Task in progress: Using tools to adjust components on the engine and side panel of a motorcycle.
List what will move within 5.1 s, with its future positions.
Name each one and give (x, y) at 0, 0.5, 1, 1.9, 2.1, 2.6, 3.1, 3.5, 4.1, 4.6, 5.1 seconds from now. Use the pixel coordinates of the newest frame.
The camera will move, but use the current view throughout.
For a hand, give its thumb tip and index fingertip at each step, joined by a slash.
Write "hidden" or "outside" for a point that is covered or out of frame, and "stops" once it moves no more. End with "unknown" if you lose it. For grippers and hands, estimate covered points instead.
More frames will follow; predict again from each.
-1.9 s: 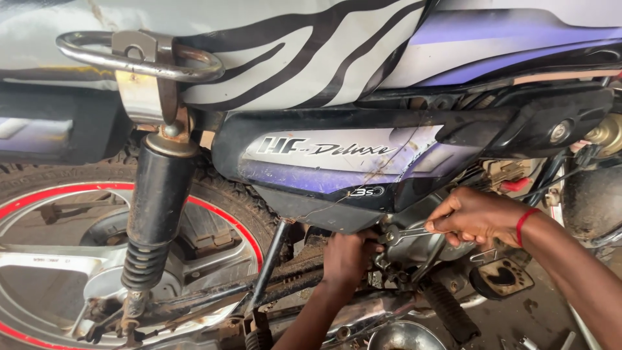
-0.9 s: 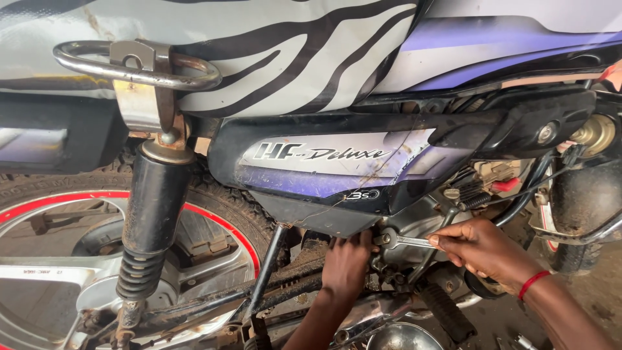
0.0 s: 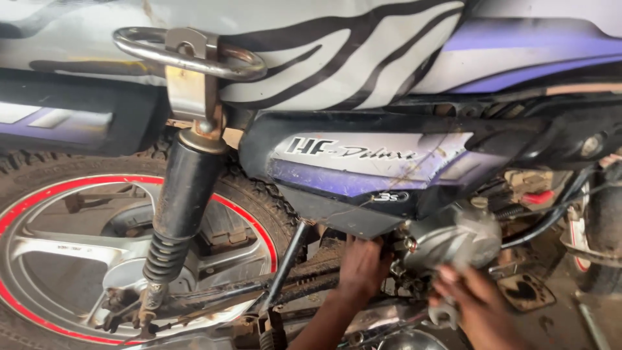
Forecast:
silver open-end wrench: (454, 277) (436, 264) (439, 262) (448, 241) (445, 239) (439, 241) (439, 264) (438, 256) (441, 249) (444, 263) (436, 265)
left hand: (389, 258)/(382, 251) (382, 256)/(382, 251) (394, 253)/(385, 253) (385, 249)/(382, 249) (378, 249)/(379, 253) (382, 244)/(381, 254) (383, 249)/(380, 247) (373, 256)/(373, 255) (386, 251)/(382, 251) stops
right hand: (453, 278)/(444, 272) (405, 266)/(412, 264) (419, 261)/(424, 264) (451, 240)/(453, 240) (447, 240)/(455, 239) (441, 240)/(447, 242) (439, 266)/(440, 263) (438, 259)/(438, 260) (444, 250)/(442, 249) (447, 264)/(444, 263) (440, 268)/(436, 264)

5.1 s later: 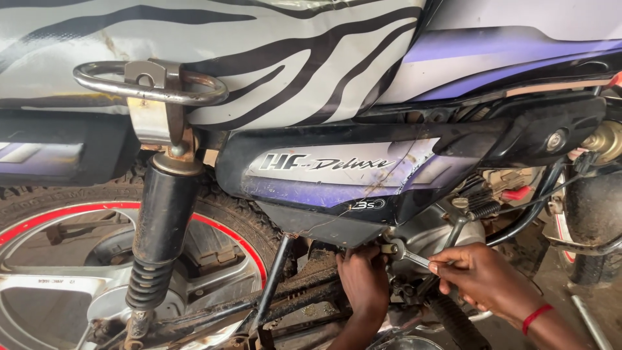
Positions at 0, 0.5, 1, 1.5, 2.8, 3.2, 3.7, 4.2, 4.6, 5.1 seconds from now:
silver open-end wrench: (429, 264) (434, 268) (438, 276) (431, 273) (442, 275) (441, 274) (442, 273) (425, 275) (447, 282) (451, 261)
left hand: (380, 254)/(382, 250) (379, 251)/(382, 248) (379, 249)/(381, 248) (374, 249)/(379, 248) (384, 231)/(377, 248) (382, 235)/(379, 242) (390, 256)/(388, 244) (397, 269)/(377, 251) (398, 269)/(378, 245) (404, 267)/(377, 240)
right hand: (433, 267)/(430, 264) (439, 272)/(436, 267) (434, 274)/(440, 295) (429, 268)/(438, 296) (435, 273)/(444, 299) (435, 272)/(444, 300) (438, 271)/(444, 298) (435, 290)/(431, 301) (448, 284)/(447, 308) (445, 261)/(458, 289)

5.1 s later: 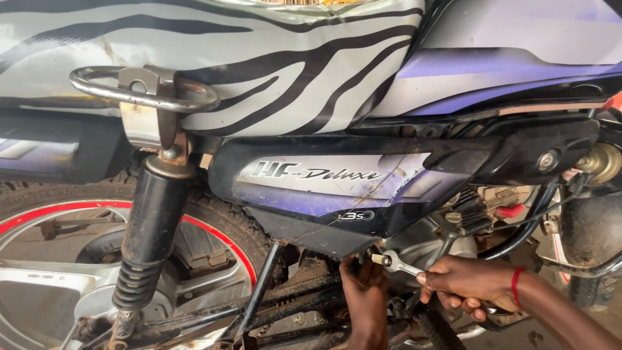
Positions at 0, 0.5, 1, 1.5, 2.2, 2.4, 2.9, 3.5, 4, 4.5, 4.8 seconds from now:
silver open-end wrench: (426, 276) (417, 274) (415, 277) (412, 283) (414, 278) (409, 281) (408, 285) (405, 291) (389, 287) (390, 289) (384, 287)
left hand: (380, 281)/(356, 252) (387, 272)/(356, 249) (382, 273)/(346, 244) (380, 274)/(351, 249) (378, 272)/(349, 244) (378, 272)/(351, 248) (376, 270)/(343, 241) (376, 273)/(356, 244) (371, 263)/(365, 252) (373, 257)/(365, 248) (370, 264)/(361, 248)
right hand: (419, 275)/(432, 304) (411, 271)/(426, 301) (410, 279)/(423, 307) (408, 287)/(418, 312) (408, 281)/(419, 306) (407, 285)/(414, 311) (406, 287)/(414, 313) (404, 309)/(395, 312) (385, 302)/(377, 312) (382, 300)/(381, 316) (380, 303)/(378, 316)

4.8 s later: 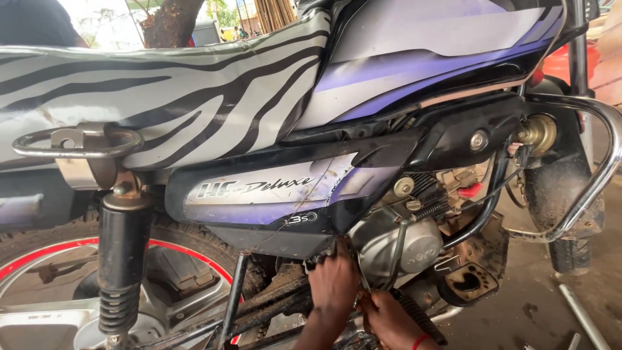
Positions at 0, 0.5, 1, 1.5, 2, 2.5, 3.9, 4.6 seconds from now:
silver open-end wrench: (364, 282) (362, 278) (364, 278) (364, 282) (365, 282) (366, 278) (370, 241) (404, 221)
left hand: (346, 261)/(336, 246) (343, 250)/(337, 232) (342, 249)/(335, 237) (338, 252)/(337, 240) (341, 253)/(330, 244) (337, 255)/(330, 241) (322, 257)/(330, 231) (335, 269)/(340, 258)
right hand: (361, 298)/(361, 312) (357, 284)/(359, 307) (361, 285)/(362, 301) (359, 288)/(361, 308) (357, 287)/(361, 308) (359, 284)/(366, 300) (347, 258)/(354, 246) (381, 232)/(389, 237)

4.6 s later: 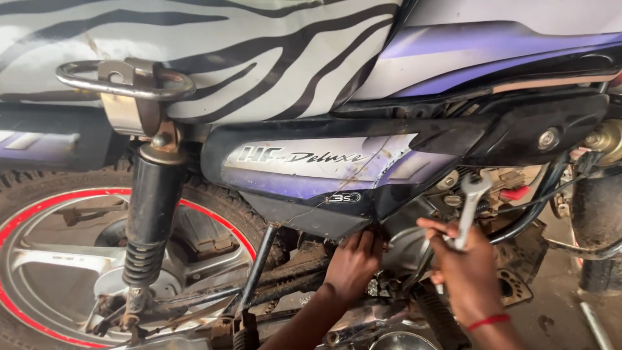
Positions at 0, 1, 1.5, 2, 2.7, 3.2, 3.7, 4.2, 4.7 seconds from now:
silver open-end wrench: (466, 222) (420, 288) (397, 271) (388, 267) (389, 266) (394, 261) (397, 267) (385, 274) (389, 268)
left hand: (362, 260)/(369, 249) (341, 252)/(354, 228) (347, 248)/(357, 224) (350, 242)/(351, 220) (360, 247)/(358, 236) (352, 254)/(367, 238) (358, 246)/(358, 232) (347, 257)/(368, 236) (345, 258)/(366, 241)
right hand: (434, 231)/(443, 238) (421, 289)/(418, 272) (397, 282)/(400, 268) (386, 275)/(390, 262) (389, 278)/(393, 265) (395, 269)/(395, 255) (396, 274)/(397, 263) (384, 284)/(387, 271) (384, 277)/(386, 267)

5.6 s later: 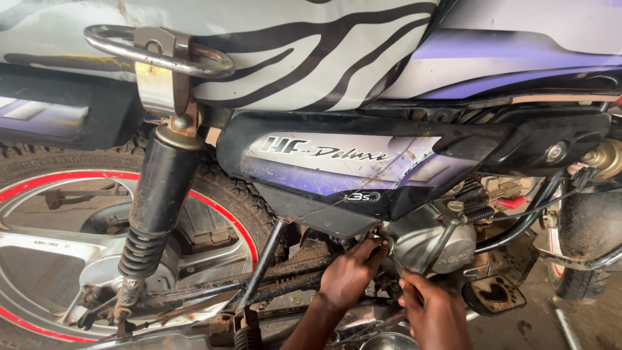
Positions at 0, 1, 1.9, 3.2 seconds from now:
silver open-end wrench: (401, 273) (490, 290) hidden hidden
left hand: (363, 265)/(385, 243) (354, 247)/(358, 231) (388, 238)/(377, 232) (401, 220)/(369, 228)
right hand: (400, 285)/(402, 274) (491, 309)/(485, 285) (433, 225)/(423, 206) (413, 193)/(418, 187)

